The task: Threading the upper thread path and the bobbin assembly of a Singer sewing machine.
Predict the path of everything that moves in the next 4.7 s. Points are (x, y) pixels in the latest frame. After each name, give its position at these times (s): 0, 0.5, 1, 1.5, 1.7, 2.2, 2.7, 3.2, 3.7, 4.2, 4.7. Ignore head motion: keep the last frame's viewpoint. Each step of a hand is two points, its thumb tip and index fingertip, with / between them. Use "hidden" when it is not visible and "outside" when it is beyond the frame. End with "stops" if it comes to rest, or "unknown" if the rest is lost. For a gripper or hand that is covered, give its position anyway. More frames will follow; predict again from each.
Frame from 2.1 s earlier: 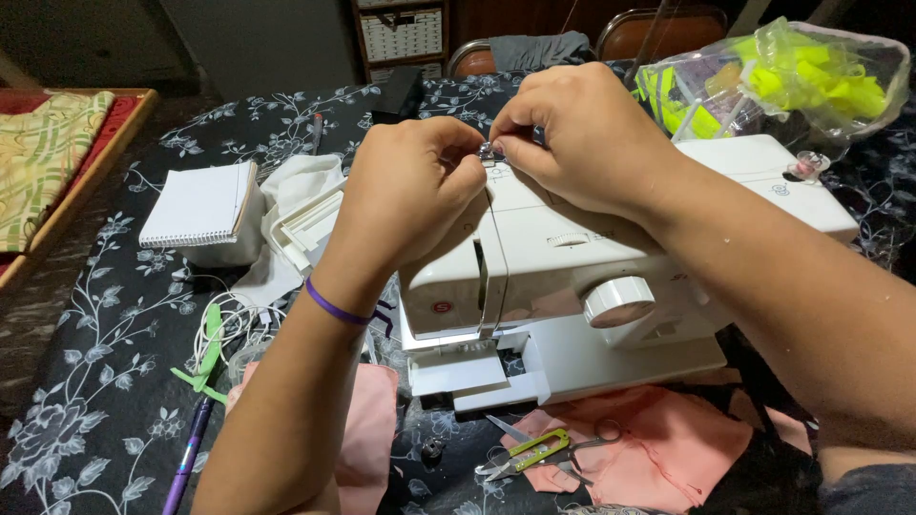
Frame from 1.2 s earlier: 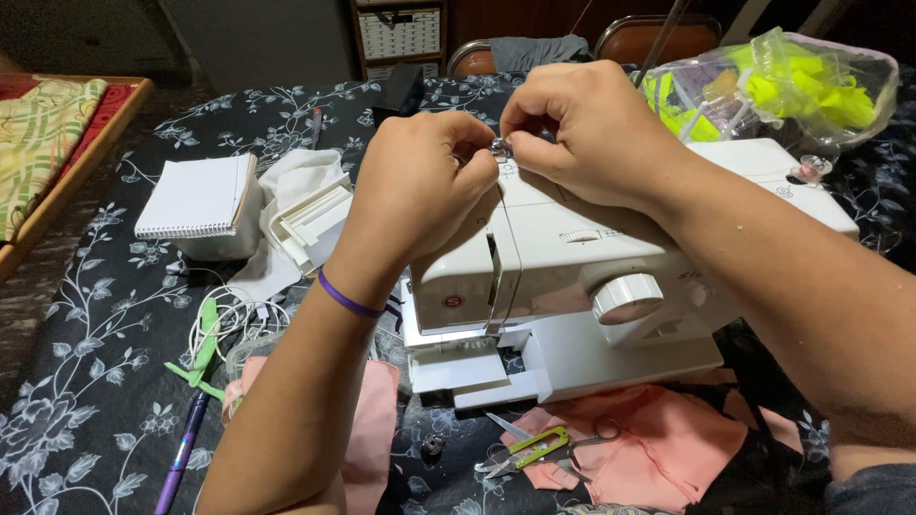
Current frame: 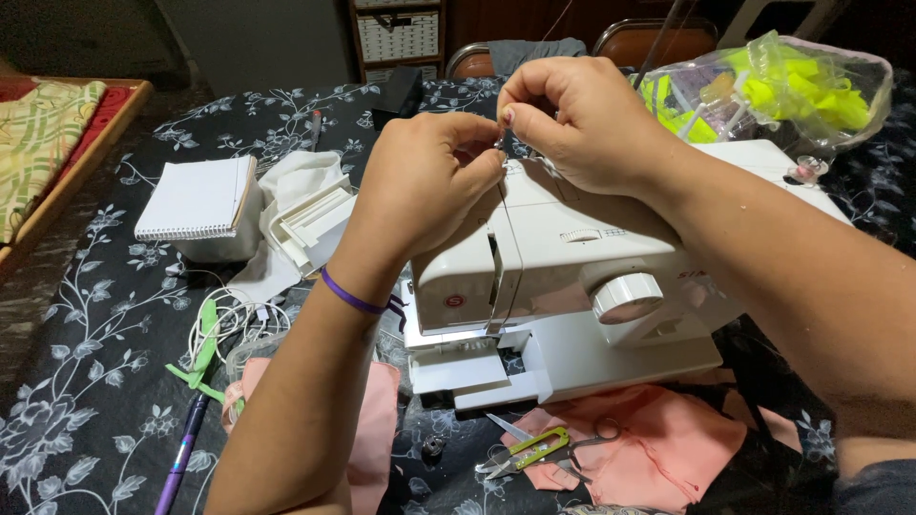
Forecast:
thin pink sewing thread: (502, 132) (498, 118) (495, 128) (536, 112) (529, 106) (538, 103) (545, 185) (530, 147) (520, 166) (531, 155) (571, 207)
left hand: (493, 155)/(508, 147) (479, 127)/(492, 129) (463, 121)/(470, 127) (546, 176)/(597, 35) (565, 125)/(565, 75) (548, 163)/outside (568, 137)/outside (478, 132)/(492, 93) (473, 158)/(466, 149) (474, 137)/(475, 142) (457, 116)/(458, 38)
right hand: (518, 116)/(511, 129) (517, 99)/(514, 111) (518, 118)/(523, 131) (534, 120)/(544, 97) (531, 117)/(541, 89) (543, 99)/(541, 91) (537, 230)/(529, 201) (577, 165)/(573, 153) (573, 180)/(570, 170) (588, 166)/(583, 162) (644, 300)/(649, 282)

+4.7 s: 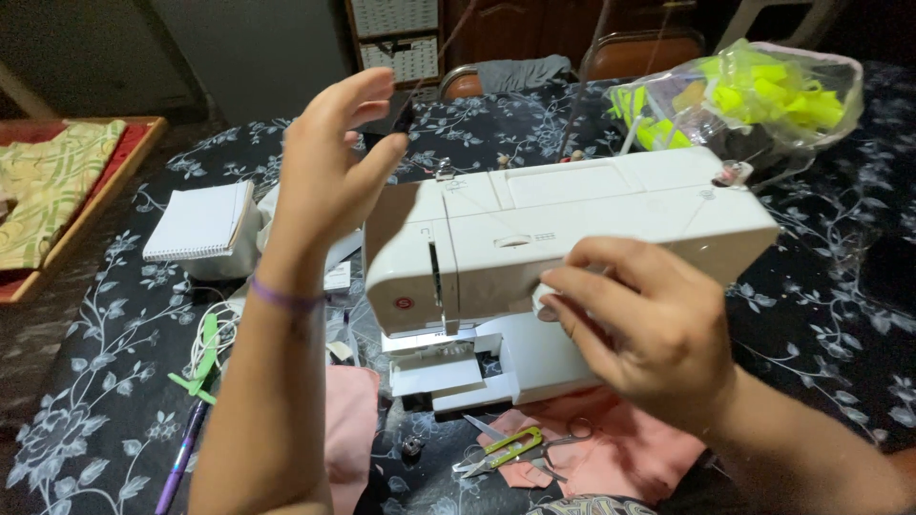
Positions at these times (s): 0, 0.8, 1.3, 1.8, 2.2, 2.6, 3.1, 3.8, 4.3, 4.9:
thin pink sewing thread: (479, 217) (549, 240) (517, 228) (515, 222) (527, 223) (522, 227) (516, 223) (531, 217) (465, 203) (476, 156)
left hand: (395, 143)/(391, 78) (500, 241)/(476, 180) (393, 180)/(379, 132) (390, 134)/(359, 117) (397, 125)/(376, 99) (367, 120)/(350, 96) (362, 124)/(350, 97) (365, 73)/(347, 45) (416, 137)/(400, 115) (491, 183)/(499, 145)
right hand: (548, 296)/(550, 280) (653, 372)/(604, 333) (656, 370)/(609, 339) (651, 383)/(635, 363) (697, 389)/(704, 360) (699, 387)/(711, 360) (702, 368)/(715, 354) (722, 347)/(783, 346) (650, 298)/(679, 261) (510, 157)/(472, 159)

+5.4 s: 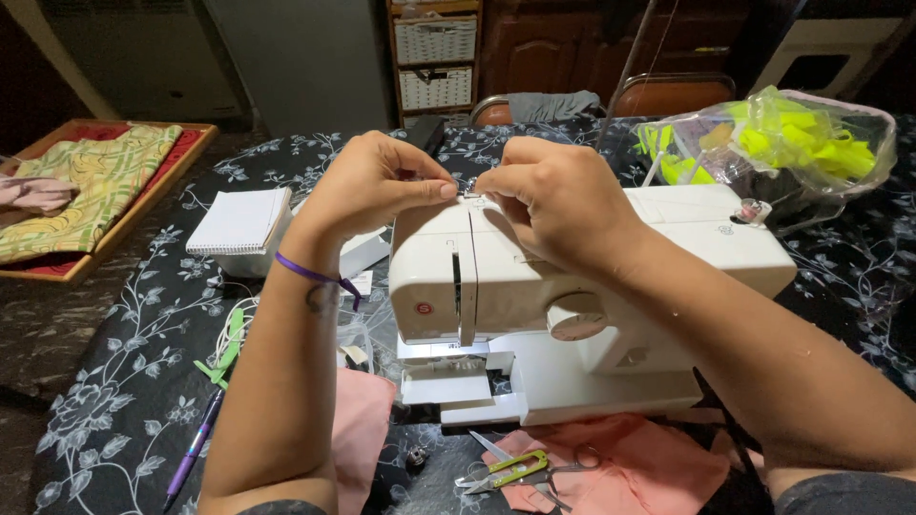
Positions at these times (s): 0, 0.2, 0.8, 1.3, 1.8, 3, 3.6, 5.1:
thin pink sewing thread: (468, 193) (466, 193) (480, 189) (506, 242) (581, 223) (577, 276) (577, 277) (556, 260)
left hand: (451, 190)/(453, 189) (449, 189)/(449, 191) (458, 172)/(462, 167) (468, 181)/(458, 186) (455, 183)/(453, 192) (475, 184)/(430, 208) (475, 181)/(433, 207) (479, 181)/(473, 185)
right hand: (493, 188)/(479, 193) (493, 185)/(479, 193) (502, 189)/(499, 190) (635, 304)/(594, 274) (820, 258)/(802, 242) (768, 391)/(751, 310) (757, 388)/(741, 303) (722, 394)/(689, 296)

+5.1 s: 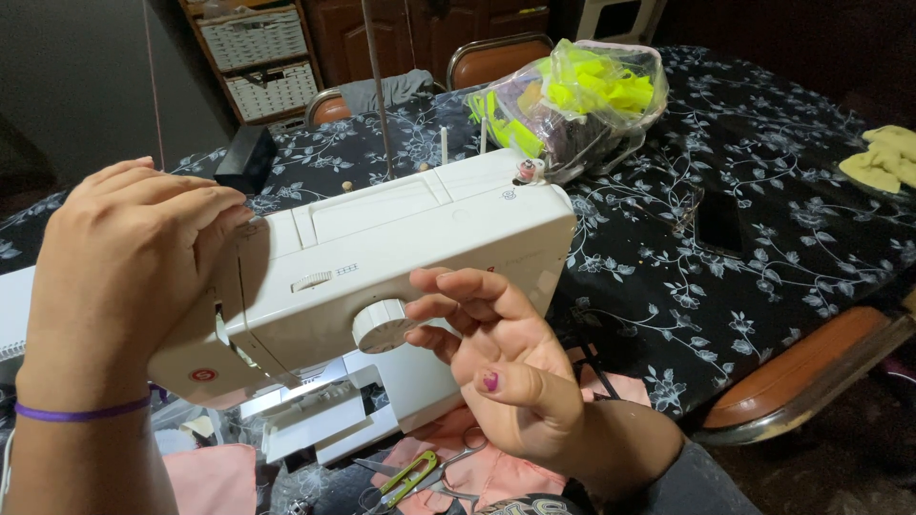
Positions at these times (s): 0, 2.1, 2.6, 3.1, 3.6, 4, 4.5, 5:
thin pink sewing thread: (365, 267) (210, 202) stops
left hand: (236, 208)/(232, 214) (351, 356)/(340, 301) (291, 390)/(259, 352) (240, 379)/(215, 332) (192, 356)/(202, 340) (215, 349)/(203, 340) stops
right hand: (488, 381)/(448, 287) (391, 377)/(419, 363) (370, 426)/(360, 417) (488, 332)/(486, 292) (551, 230)/(547, 202) stops

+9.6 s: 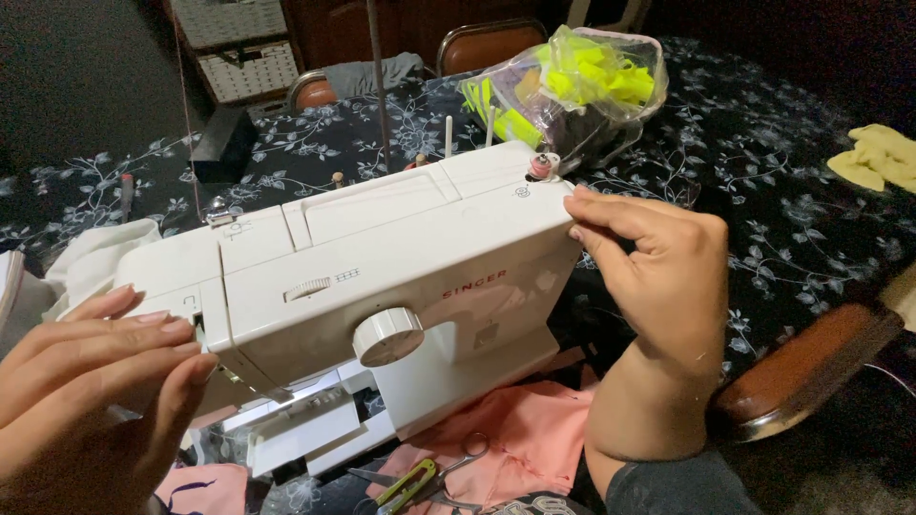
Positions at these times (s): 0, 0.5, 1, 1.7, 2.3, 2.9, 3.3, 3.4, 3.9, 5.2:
left hand: (206, 353)/(191, 346) (208, 354)/(191, 347) (207, 350)/(192, 348) (206, 349)/(192, 347) (441, 468)/(425, 415) (416, 452)/(419, 423) (284, 431)/(268, 392) (258, 419)/(226, 380) (248, 394)/(218, 344) (253, 400)/(232, 355)
right hand: (576, 224)/(571, 200) (576, 223)/(571, 198) (576, 223)/(571, 199) (576, 223)/(570, 198) (497, 484)/(459, 407) (499, 446)/(471, 406) (573, 222)/(588, 185) (569, 222)/(581, 187) (564, 221)/(577, 189) (561, 220)/(576, 190)

